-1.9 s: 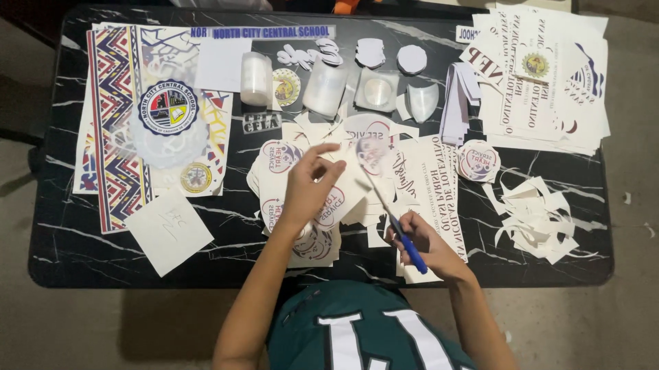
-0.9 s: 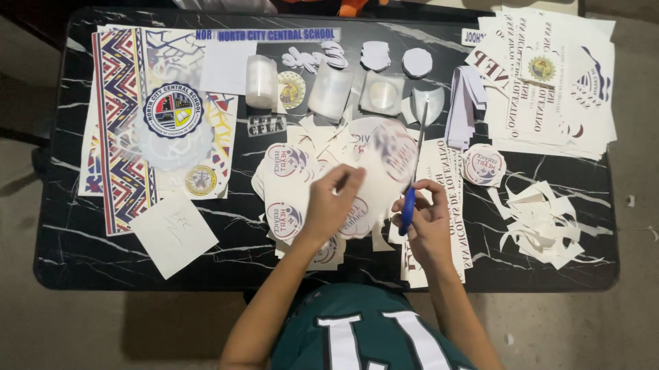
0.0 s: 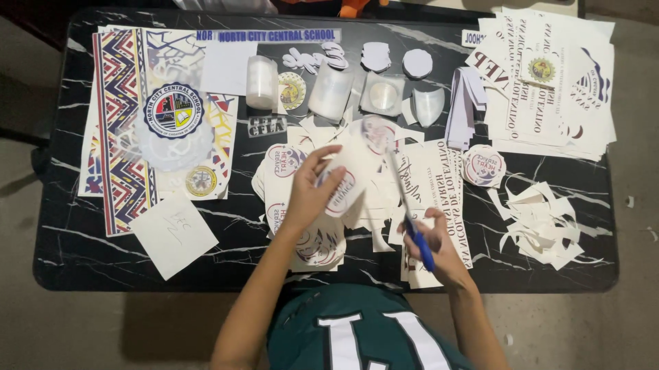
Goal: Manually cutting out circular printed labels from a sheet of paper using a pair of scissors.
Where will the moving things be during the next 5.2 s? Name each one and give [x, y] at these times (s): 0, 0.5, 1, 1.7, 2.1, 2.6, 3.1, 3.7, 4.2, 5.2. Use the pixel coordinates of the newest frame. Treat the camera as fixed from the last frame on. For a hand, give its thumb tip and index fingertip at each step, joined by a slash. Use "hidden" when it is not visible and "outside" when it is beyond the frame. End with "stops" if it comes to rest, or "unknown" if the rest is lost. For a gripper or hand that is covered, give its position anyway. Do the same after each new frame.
blue-handled scissors: [409, 218] [404, 232] [407, 228] [404, 228] [397, 229] [403, 198] [414, 189] [409, 219] [401, 225] [415, 221]
round Service Heart paper label: [340, 191] [347, 197] [352, 197] [351, 194] [348, 194] [359, 208] [341, 192] [355, 186] [354, 179] [349, 175]
round Service Heart paper label: [377, 135] [416, 160] [423, 160] [421, 159] [394, 159] stops
left hand: [344, 172]/[341, 150] [358, 184]/[363, 162] [364, 184]/[368, 160] [362, 182]/[358, 156] [360, 188]/[356, 160] [372, 201]/[360, 179] [342, 178]/[337, 162] [354, 168]/[351, 152] [352, 160]/[347, 147] [346, 157]/[344, 143]
right hand: [412, 246]/[431, 212] [413, 269]/[413, 218] [418, 266]/[417, 219] [411, 256]/[414, 225] [400, 257]/[405, 232] [388, 214]/[409, 198] [402, 201]/[420, 192] [405, 251]/[411, 221] [402, 254]/[411, 230] [408, 251]/[418, 232]

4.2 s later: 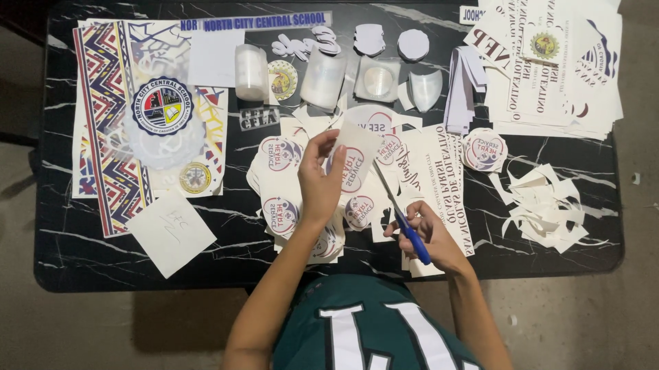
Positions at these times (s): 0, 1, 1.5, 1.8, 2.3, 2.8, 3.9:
blue-handled scissors: [398, 214] [414, 207] [405, 205] [405, 206] [403, 204] [402, 203] [406, 207]
round Service Heart paper label: [348, 169] [343, 164] [364, 175] [365, 176] [360, 171] [360, 163] [365, 171]
left hand: [344, 149]/[339, 135] [339, 145]/[337, 130] [367, 156]/[370, 142] [370, 158]/[373, 144] [370, 156]/[356, 133] [371, 158]/[361, 145] [376, 178]/[373, 150]

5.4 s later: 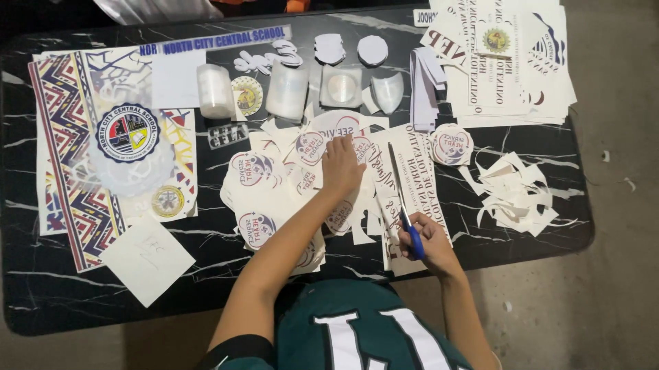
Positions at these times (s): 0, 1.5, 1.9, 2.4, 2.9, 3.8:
blue-handled scissors: [405, 214] [378, 193] [378, 191] [374, 194] [375, 195] [386, 199]
round Service Heart paper label: [359, 151] [347, 155] [343, 155] [331, 155] [329, 158] [347, 170]
left hand: [363, 165]/[349, 138] [352, 168]/[351, 164] [351, 168]/[351, 161] [348, 161]/[344, 148] [348, 160]/[344, 152] [363, 182]/[351, 156]
right hand: [402, 235]/[403, 226] [382, 224]/[371, 201] [381, 225]/[373, 202] [372, 223]/[371, 206] [373, 225]/[375, 210] [388, 232]/[383, 214]

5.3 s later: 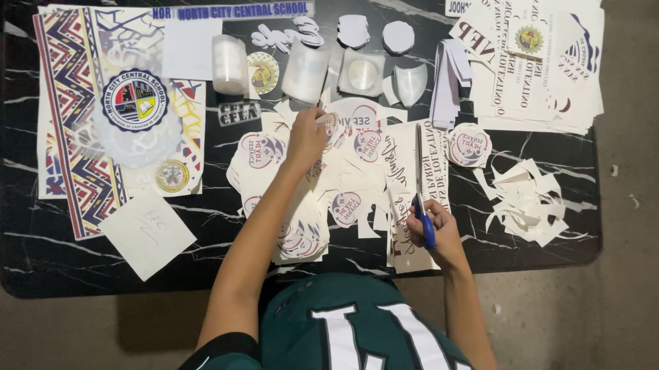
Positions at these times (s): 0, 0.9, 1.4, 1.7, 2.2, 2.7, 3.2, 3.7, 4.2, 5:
round Service Heart paper label: [370, 145] [370, 144] [374, 135] [370, 126] [388, 139] [393, 143] [393, 145] [394, 146] [384, 147] [381, 163]
left hand: [322, 125]/[320, 114] [363, 154]/[370, 136] [372, 139]/[367, 132] [366, 135]/[361, 128] [383, 148]/[376, 145] [390, 152]/[382, 150] [390, 154]/[382, 151] [387, 154]/[378, 153] [380, 158]/[373, 137] [377, 173]/[370, 140]
right hand: [410, 220]/[415, 212] [406, 225]/[410, 218] [404, 222]/[409, 217] [405, 220]/[408, 211] [412, 224]/[406, 200] [412, 220]/[405, 195] [412, 219]/[404, 197] [405, 222]/[406, 203] [399, 224]/[407, 208] [402, 234]/[404, 211]

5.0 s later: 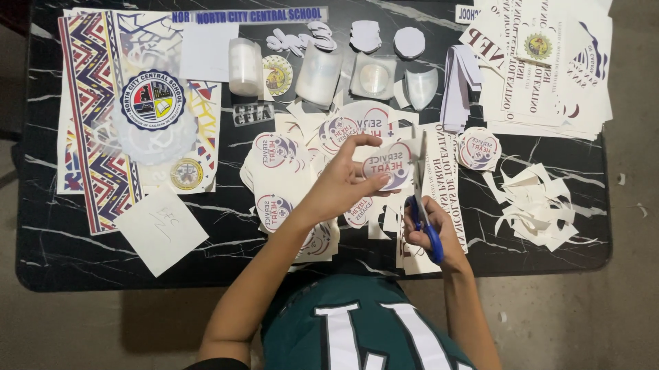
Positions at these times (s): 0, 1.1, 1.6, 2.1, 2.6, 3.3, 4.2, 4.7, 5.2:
blue-handled scissors: [419, 200] [428, 195] [428, 202] [421, 203] [432, 203] [429, 203] [406, 200] stops
round Service Heart paper label: [388, 166] [408, 170] [396, 176] [382, 169] [340, 127] stops
round Service Heart paper label: [358, 210] [358, 210] [358, 210] [358, 210] [358, 210] [365, 203] [367, 163] [380, 171] [373, 167]
left hand: [384, 176]/[378, 144] [403, 180]/[398, 148] [392, 186]/[394, 149] [375, 180]/[380, 143] [325, 129]/[325, 123] [356, 212]/[369, 181] [364, 168]/[346, 155] [377, 177]/[362, 157] [374, 172]/[363, 156]
right hand: [408, 238]/[410, 215] [417, 230]/[416, 207] [420, 243]/[424, 216] [412, 240]/[420, 220] [419, 228]/[429, 220] [419, 226]/[425, 216] [403, 227]/[398, 212] [404, 234]/[397, 213] [402, 236]/[408, 221]

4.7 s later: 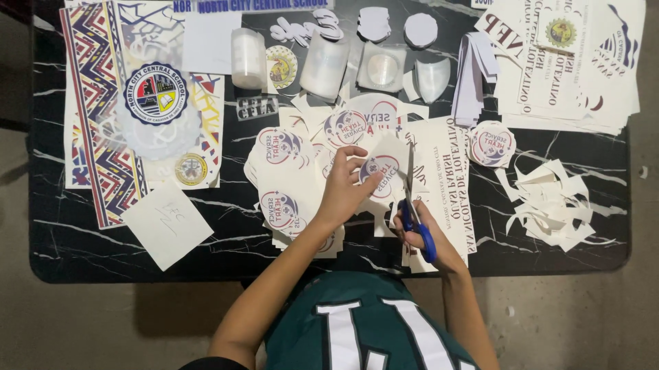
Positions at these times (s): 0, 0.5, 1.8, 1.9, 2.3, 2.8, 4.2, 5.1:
blue-handled scissors: [408, 202] [411, 204] [411, 212] [409, 212] [413, 213] [411, 214] [382, 219] [382, 219]
round Service Heart paper label: [380, 177] [373, 173] [382, 175] [381, 174] [398, 185] [362, 160] [373, 163] [387, 174]
left hand: [380, 176]/[365, 155] [377, 172]/[366, 154] [386, 175]/[381, 138] [384, 173]/[381, 134] [398, 184]/[397, 138] [360, 153]/[363, 139] [366, 171]/[365, 166] [377, 162]/[373, 156]
right hand: [406, 237]/[400, 212] [404, 238]/[412, 221] [407, 250]/[412, 230] [405, 251]/[412, 230] [412, 256]/[412, 231] [397, 231]/[411, 230] [373, 189]/[391, 148] [393, 184]/[392, 167]

